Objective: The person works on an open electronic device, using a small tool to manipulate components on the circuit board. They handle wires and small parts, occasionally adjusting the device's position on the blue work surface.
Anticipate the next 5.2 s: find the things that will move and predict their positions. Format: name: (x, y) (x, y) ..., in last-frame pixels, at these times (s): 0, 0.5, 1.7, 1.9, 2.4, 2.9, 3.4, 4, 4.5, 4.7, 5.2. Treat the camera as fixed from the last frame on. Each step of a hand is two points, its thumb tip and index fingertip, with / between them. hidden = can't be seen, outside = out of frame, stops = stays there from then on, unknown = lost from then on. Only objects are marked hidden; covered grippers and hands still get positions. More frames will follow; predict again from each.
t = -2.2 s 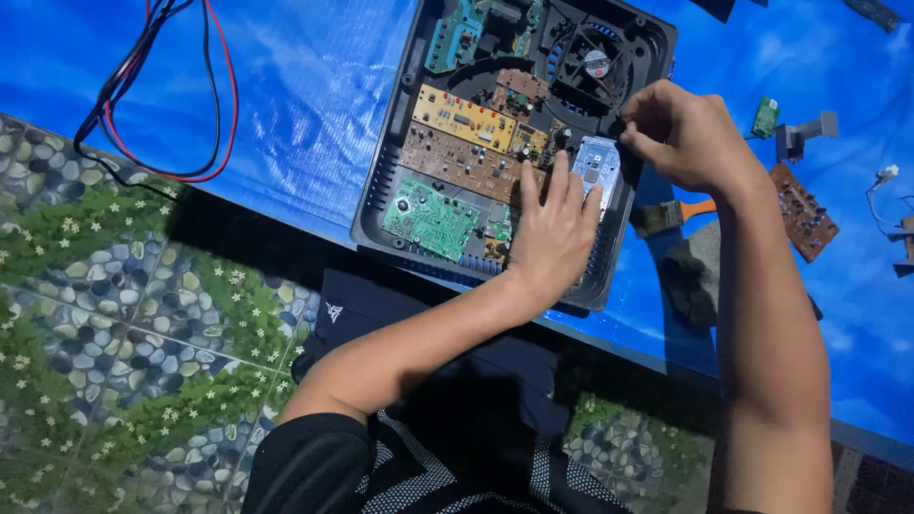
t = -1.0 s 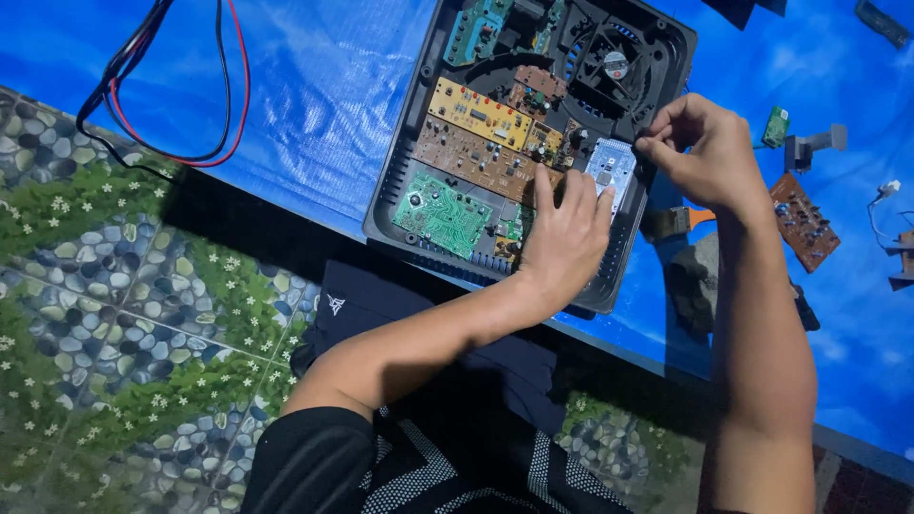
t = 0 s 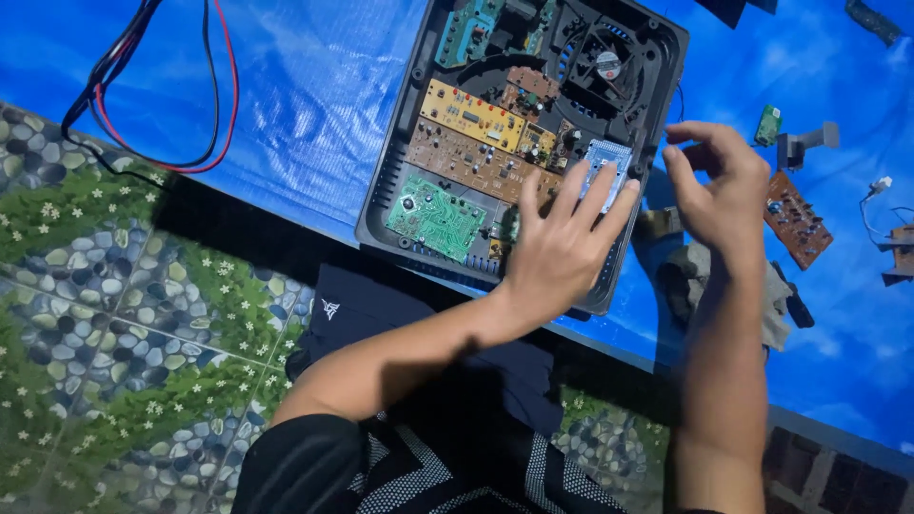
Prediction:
short thin white wire: hidden hidden (711, 153) (711, 153) (698, 151) (704, 105) (592, 313) (558, 371) (554, 373) (565, 365) (567, 362)
left hand: (598, 225)/(627, 177) (429, 217)/(414, 181) (358, 184)/(368, 153) (356, 187)/(367, 158) (354, 189)/(366, 163) (355, 181)/(372, 164) (483, 293)/(484, 278) (559, 390)/(553, 381) (548, 376)/(547, 372) (544, 377)/(536, 376) (543, 378)/(550, 366)
right hand: (674, 156)/(676, 131) (662, 250)/(672, 233) (707, 251)/(728, 228) (707, 188)/(732, 158) (695, 156)/(709, 149) (694, 113)/(699, 111) (598, 295)/(611, 285) (553, 357)/(565, 354) (566, 360)/(564, 354) (584, 359)/(579, 352) (586, 358)/(578, 351)

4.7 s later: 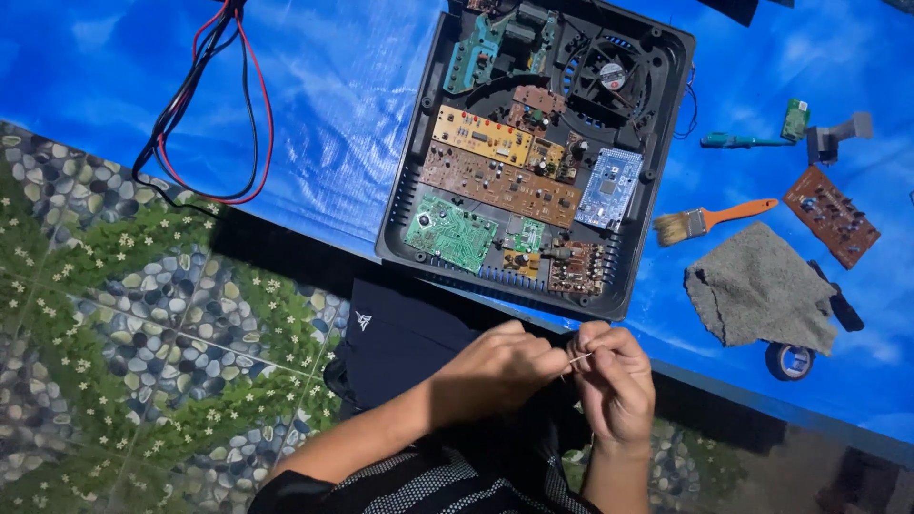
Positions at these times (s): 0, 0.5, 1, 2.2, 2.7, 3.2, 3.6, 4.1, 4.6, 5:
short thin white wire: (577, 358) (579, 356) (574, 354) (553, 350) (539, 340) (537, 335) (535, 333) stops
left hand: (558, 371)/(549, 370) (557, 372)/(561, 359) (559, 366)/(547, 367) (528, 358)/(529, 356) (517, 349)/(521, 347) (519, 349)/(514, 339) stops
right hand: (601, 354)/(596, 347) (604, 354)/(596, 347) (607, 349)/(599, 342) (589, 141)/(596, 105) (585, 142)/(587, 126) (589, 143)/(588, 121) (589, 142)/(587, 122) (592, 148)/(584, 122) (594, 150)/(593, 128) (628, 152)/(622, 112)

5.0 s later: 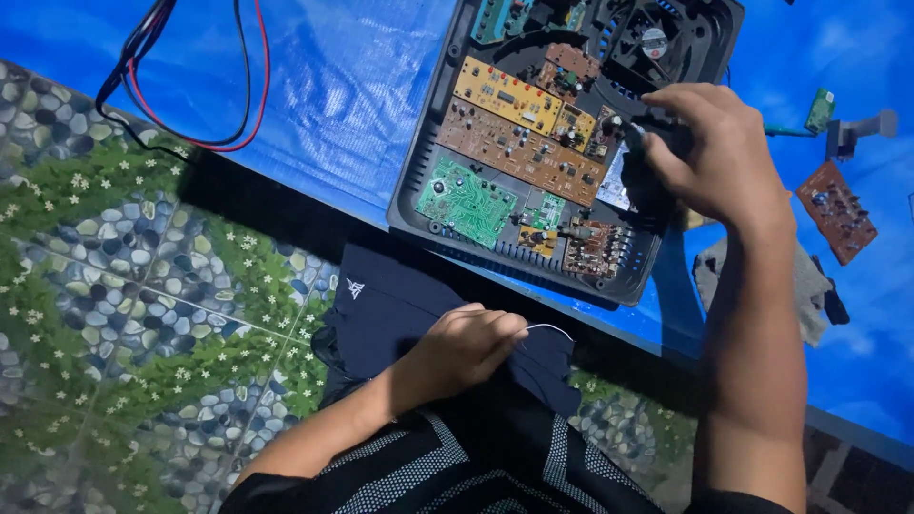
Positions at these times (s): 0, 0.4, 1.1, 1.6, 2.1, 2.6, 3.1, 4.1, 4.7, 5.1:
short thin white wire: (544, 326) (545, 327) (544, 327) (544, 327) (540, 322) (531, 318) (546, 322) (554, 339) (551, 345) (636, 342)
left hand: (520, 341)/(517, 331) (522, 337)/(524, 332) (522, 336)/(521, 333) (523, 337)/(520, 336) (520, 333)/(518, 330) (520, 319)/(520, 356) (528, 325)/(531, 311) (539, 342)/(541, 357) (542, 353)/(543, 367) (545, 367)/(544, 374)
right hand: (656, 142)/(656, 96) (607, 150)/(622, 87) (610, 151)/(612, 103) (576, 146)/(579, 103) (600, 208)/(605, 160) (540, 356)/(542, 325) (565, 335)/(572, 330) (561, 356)/(566, 341) (550, 357)/(559, 349) (661, 329)/(658, 345)

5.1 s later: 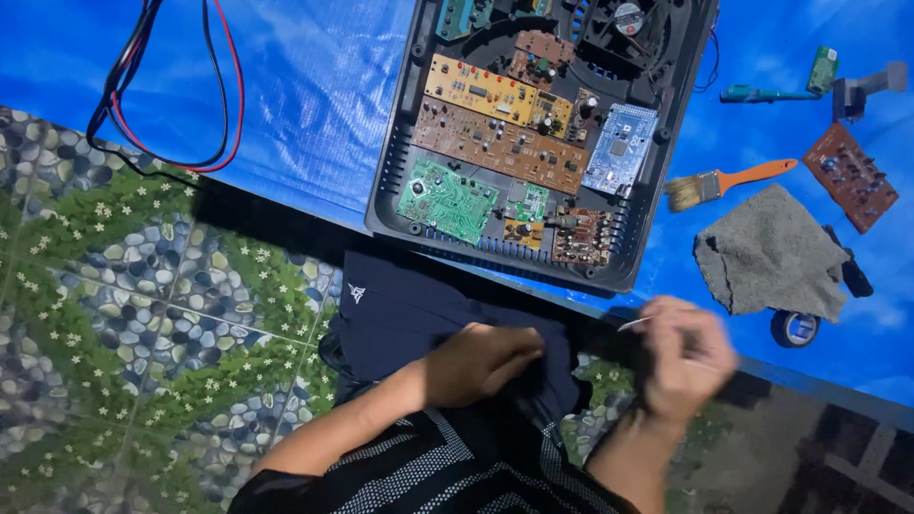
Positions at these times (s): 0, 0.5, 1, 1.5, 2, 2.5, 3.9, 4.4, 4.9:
short thin white wire: (633, 324) (531, 327) (544, 347) (589, 323) (542, 335) (538, 333) (533, 334) (525, 334) (517, 322)
left hand: (533, 357)/(534, 364) (531, 336)/(515, 339) (532, 358)/(515, 357) (505, 329)/(489, 342) (522, 337)/(518, 331) (521, 345)/(527, 339) (517, 341)/(525, 341) (519, 339)/(523, 336) (504, 322)/(504, 327)
right hand: (658, 310)/(656, 326) (526, 349)/(537, 325) (554, 357)/(557, 343) (609, 336)/(618, 326) (552, 349)/(559, 337) (581, 308)/(580, 309) (563, 300)/(566, 269) (538, 333)/(536, 337) (531, 316)/(527, 320)

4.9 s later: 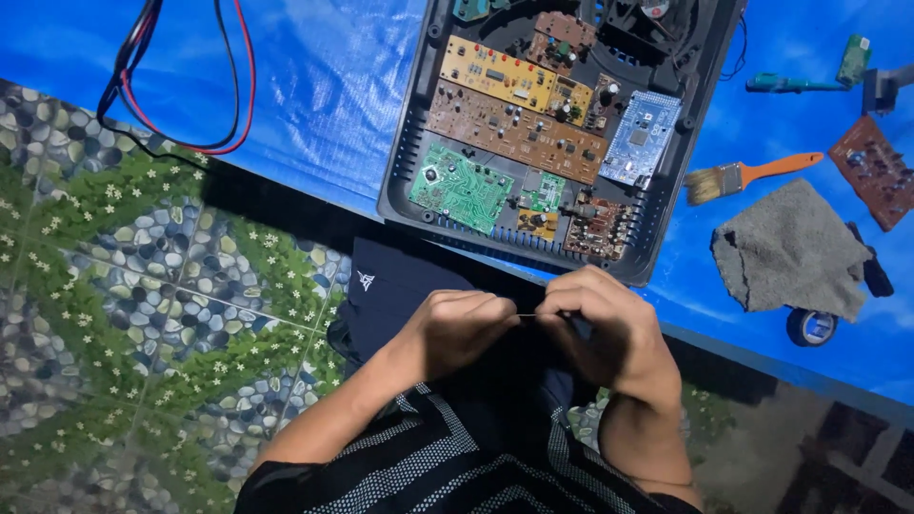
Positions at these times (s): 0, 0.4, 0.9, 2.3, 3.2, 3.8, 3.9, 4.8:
short thin white wire: (526, 316) (559, 224) (602, 109) (623, 125) (645, 117) (627, 145) (628, 149) (560, 307)
left hand: (513, 315)/(511, 320) (389, 227)/(407, 236) (387, 128)/(396, 111) (387, 139)/(382, 116) (497, 184)/(490, 150) (485, 179)/(496, 163) (483, 179)/(496, 162) (565, 265)/(573, 260)
right hand: (540, 310)/(536, 314) (627, 192)/(624, 201) (626, 106)/(619, 107) (638, 130)/(637, 120) (662, 130)/(661, 121) (643, 139)/(638, 139) (643, 148)/(641, 147) (572, 270)/(586, 250)

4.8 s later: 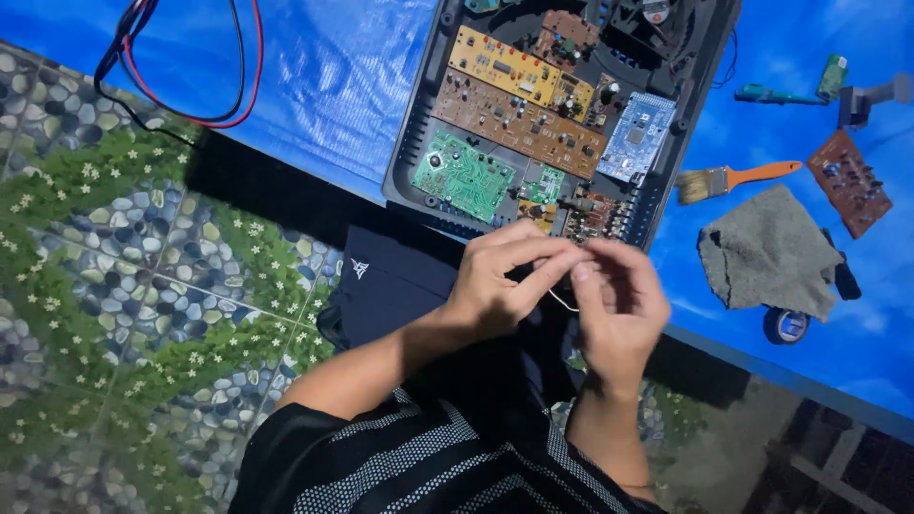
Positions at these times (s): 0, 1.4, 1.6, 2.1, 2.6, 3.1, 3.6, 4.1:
short thin white wire: (563, 300) (524, 359) (529, 368) (525, 405) (543, 319) (558, 247) (533, 248) (533, 248)
left hand: (571, 257)/(578, 252) (541, 323)/(547, 324) (547, 336)/(553, 336) (538, 362)/(559, 365) (548, 211)/(572, 235) (534, 203)/(555, 226) (541, 209)/(549, 208) (530, 205)/(538, 196)
right hand: (573, 266)/(587, 247) (544, 330)/(565, 318) (550, 324)/(571, 317) (813, 299)/(824, 297) (624, 273)/(609, 276) (569, 249)/(574, 239) (536, 253)/(539, 249) (537, 249)/(542, 242)

